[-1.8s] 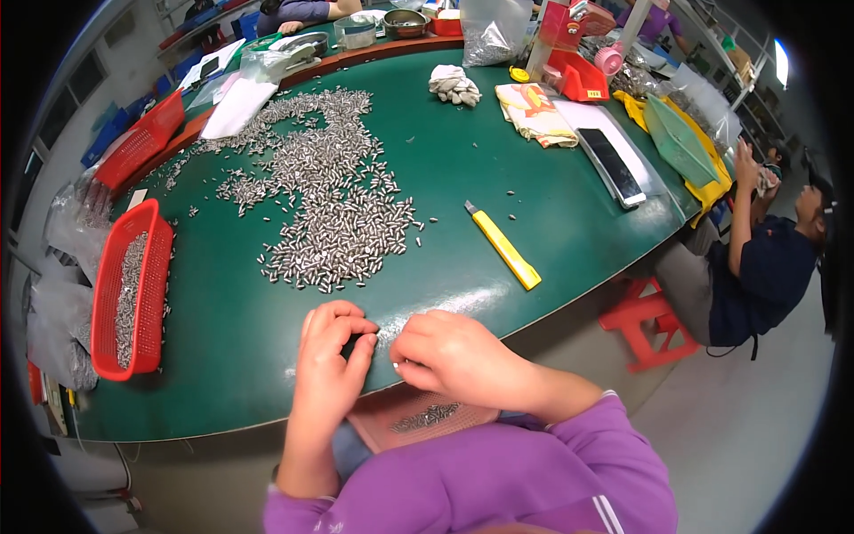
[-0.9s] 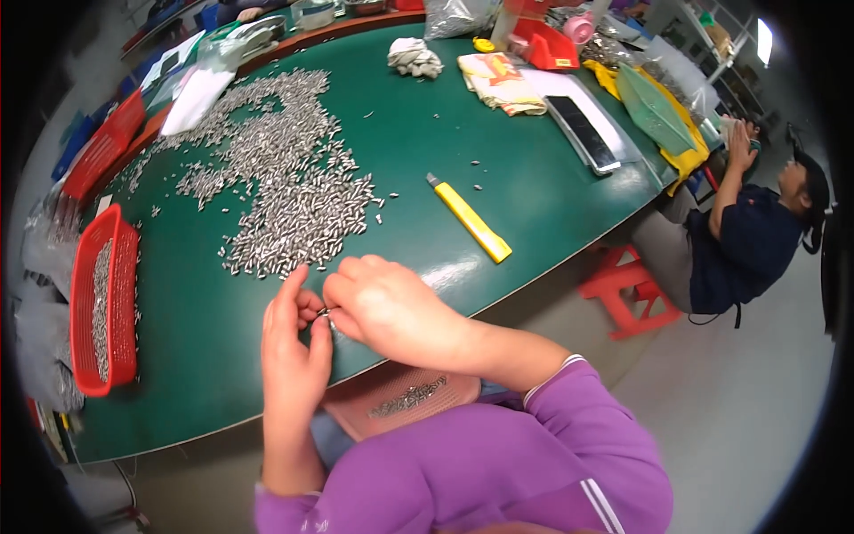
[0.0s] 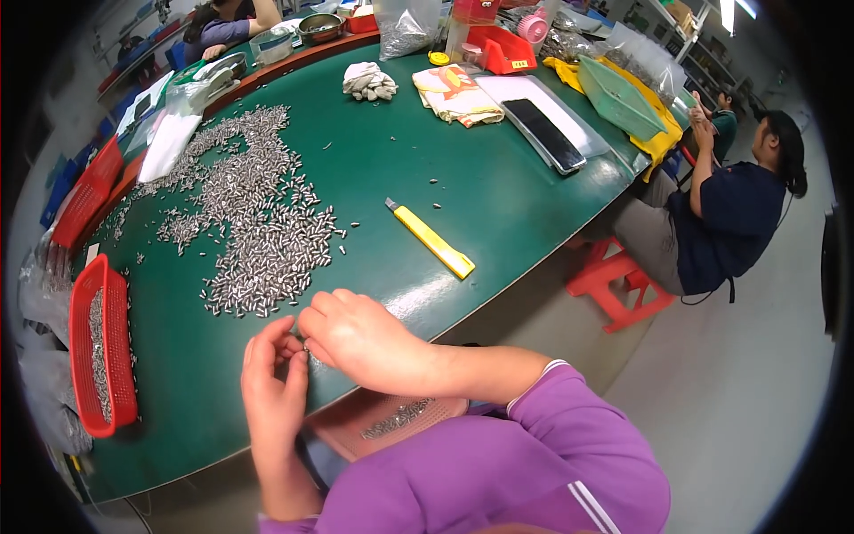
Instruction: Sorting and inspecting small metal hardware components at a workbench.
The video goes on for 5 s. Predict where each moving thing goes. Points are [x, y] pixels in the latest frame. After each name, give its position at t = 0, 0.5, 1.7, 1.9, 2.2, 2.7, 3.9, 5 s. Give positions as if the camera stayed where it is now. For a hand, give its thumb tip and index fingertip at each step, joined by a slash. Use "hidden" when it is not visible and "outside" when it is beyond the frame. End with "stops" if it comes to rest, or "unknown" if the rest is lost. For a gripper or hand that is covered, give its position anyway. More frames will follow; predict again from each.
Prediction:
left hand: [299, 355]/[288, 319] [303, 357]/[282, 308] [291, 360]/[266, 321] [294, 356]/[273, 314] [295, 351]/[273, 304] [303, 350]/[272, 306] [306, 353]/[290, 324] [305, 359]/[290, 335]

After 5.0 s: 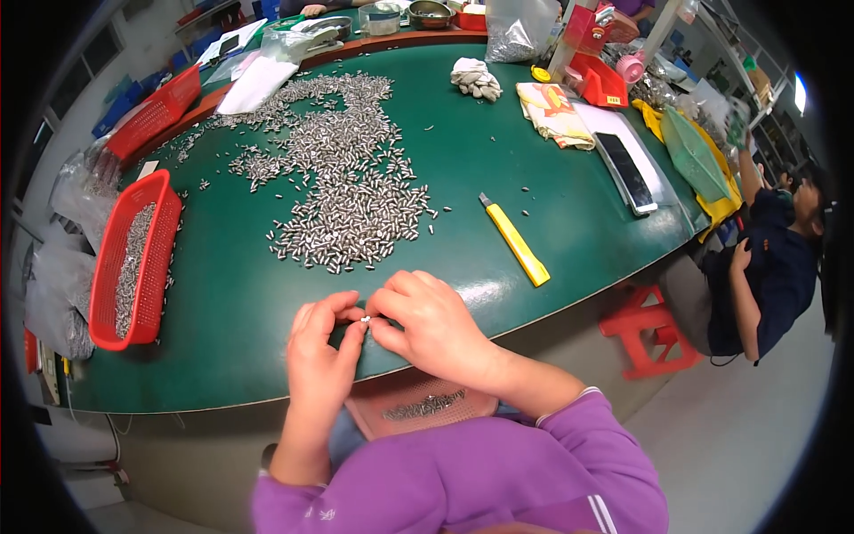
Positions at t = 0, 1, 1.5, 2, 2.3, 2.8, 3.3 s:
left hand: [359, 324]/[353, 297] [369, 326]/[368, 300] stops

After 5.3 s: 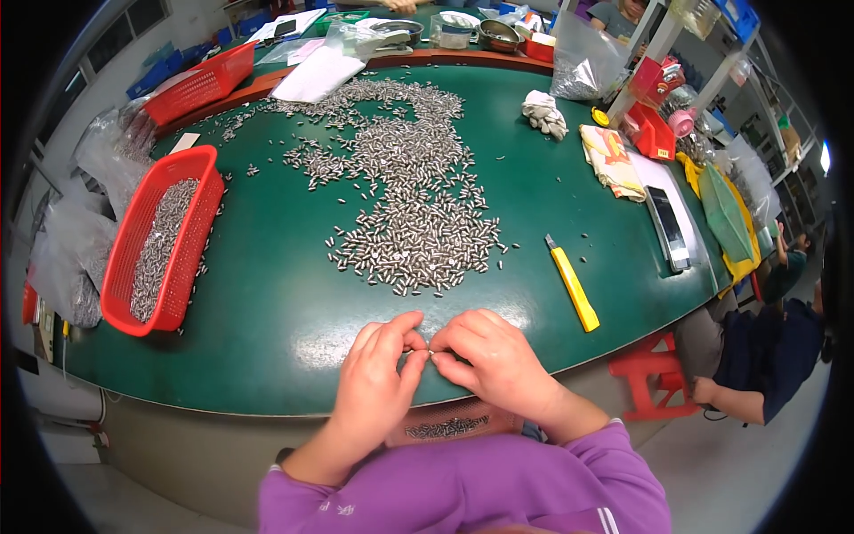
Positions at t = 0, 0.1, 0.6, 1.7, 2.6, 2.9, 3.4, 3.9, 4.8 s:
small silver metal pins: hidden hidden hidden [434, 299] [426, 310] [427, 311] [432, 318] [436, 321] [435, 327]
left hand: [420, 356]/[417, 315] [420, 357]/[418, 315] [403, 340]/[403, 301] [415, 310]/[411, 247] [413, 315]/[407, 253] [415, 313]/[417, 258] [419, 319]/[425, 276] [424, 325]/[429, 284] [416, 330]/[419, 260]
right hand: [436, 361]/[439, 349] [437, 363]/[439, 350] [442, 364]/[443, 354] [448, 305]/[445, 288] [443, 311]/[442, 303] [439, 318]/[441, 308] [446, 317]/[453, 310] [448, 323]/[445, 313] [451, 327]/[448, 317]

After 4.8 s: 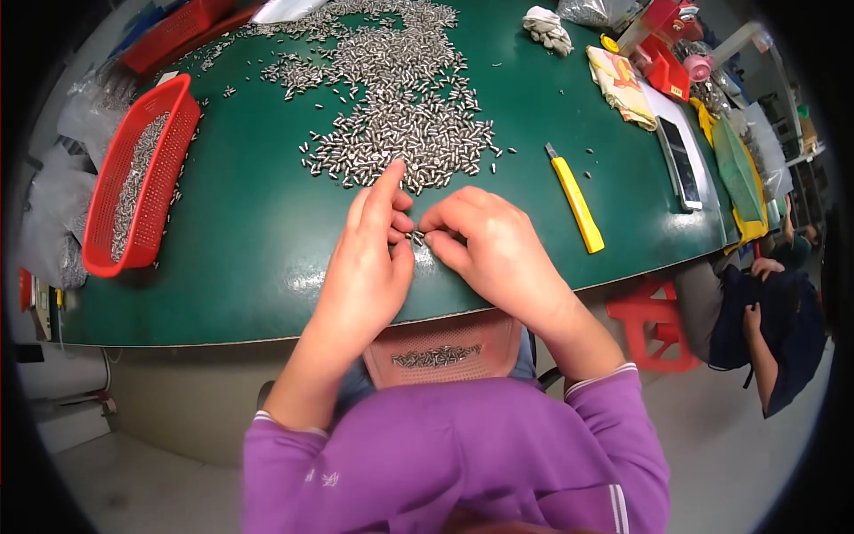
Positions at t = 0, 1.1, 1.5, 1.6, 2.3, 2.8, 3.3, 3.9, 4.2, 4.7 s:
left hand: [398, 241]/[399, 160] [400, 244]/[410, 192] [395, 242]/[402, 176] [395, 239]/[400, 168] [391, 240]/[401, 161] [390, 232]/[401, 154] [394, 235]/[406, 179] [391, 238]/[410, 182] [392, 244]/[411, 183] [397, 238]/[402, 169]

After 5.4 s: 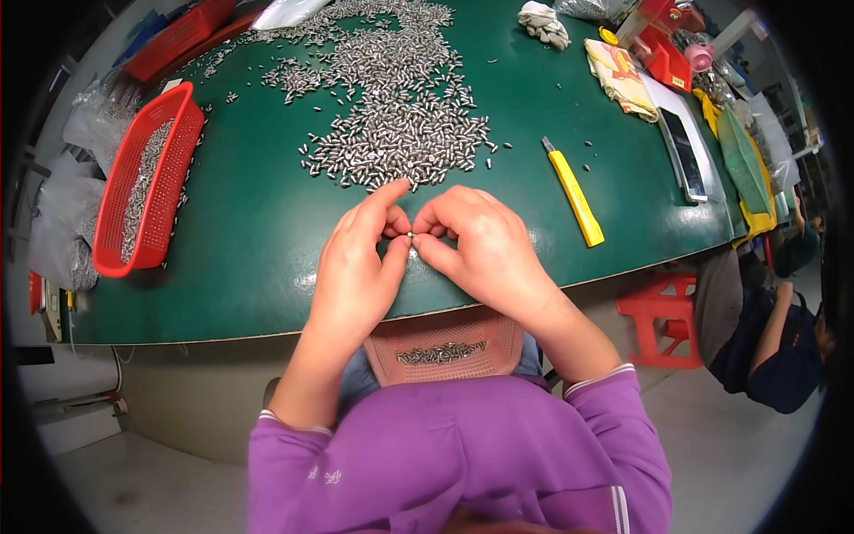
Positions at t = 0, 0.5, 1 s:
left hand: [402, 241]/[403, 182] [399, 243]/[399, 181] [392, 238]/[387, 174]

